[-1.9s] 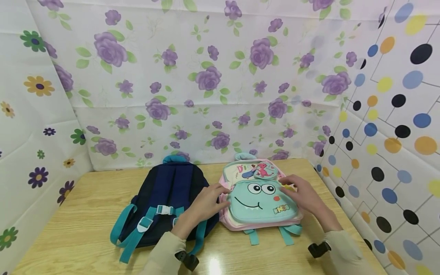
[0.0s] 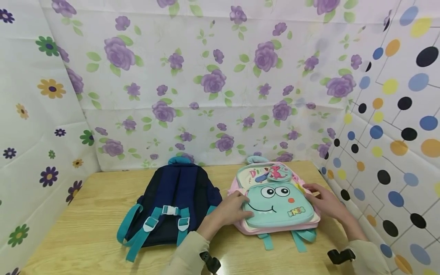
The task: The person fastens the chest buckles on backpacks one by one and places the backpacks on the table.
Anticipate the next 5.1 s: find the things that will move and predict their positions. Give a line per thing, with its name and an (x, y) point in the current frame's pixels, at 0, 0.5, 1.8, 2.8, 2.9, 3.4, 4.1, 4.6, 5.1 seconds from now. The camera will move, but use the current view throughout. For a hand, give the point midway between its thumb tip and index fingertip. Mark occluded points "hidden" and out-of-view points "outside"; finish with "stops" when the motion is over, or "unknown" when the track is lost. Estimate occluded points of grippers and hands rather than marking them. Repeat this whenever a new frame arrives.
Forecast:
pink and mint cartoon backpack: (273, 198) (278, 196) (292, 189) (298, 185) (298, 185) (296, 184) (291, 182) (287, 182) (282, 182)
left hand: (248, 206) (253, 206) (266, 207) (273, 208) (274, 208) (277, 208) (281, 205) (271, 199) (260, 189)
right hand: (298, 188) (304, 183) (309, 168) (304, 162) (303, 162) (299, 166) (286, 162) (275, 162) (268, 162)

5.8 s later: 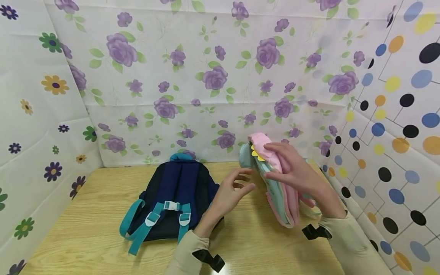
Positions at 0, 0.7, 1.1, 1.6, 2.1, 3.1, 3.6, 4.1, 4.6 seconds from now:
pink and mint cartoon backpack: (276, 180) (267, 183) (267, 185) (267, 187) (266, 190) stops
left hand: (251, 176) (239, 170) (233, 175) (229, 186) (227, 194) (233, 192) (246, 189) (256, 188) (263, 187)
right hand: (261, 161) (245, 169) (236, 182) (231, 198) (230, 209) (242, 204) (259, 195) (269, 191) (276, 191)

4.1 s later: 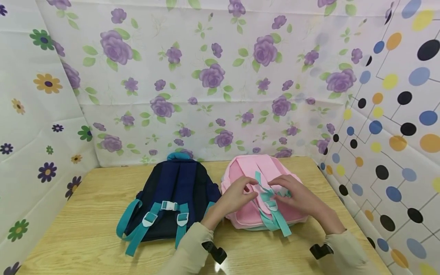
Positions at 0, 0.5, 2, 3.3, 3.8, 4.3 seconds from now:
left hand: (254, 187) (261, 186) (268, 190) (259, 187) stops
right hand: (267, 190) (274, 190) (278, 191) (269, 188) stops

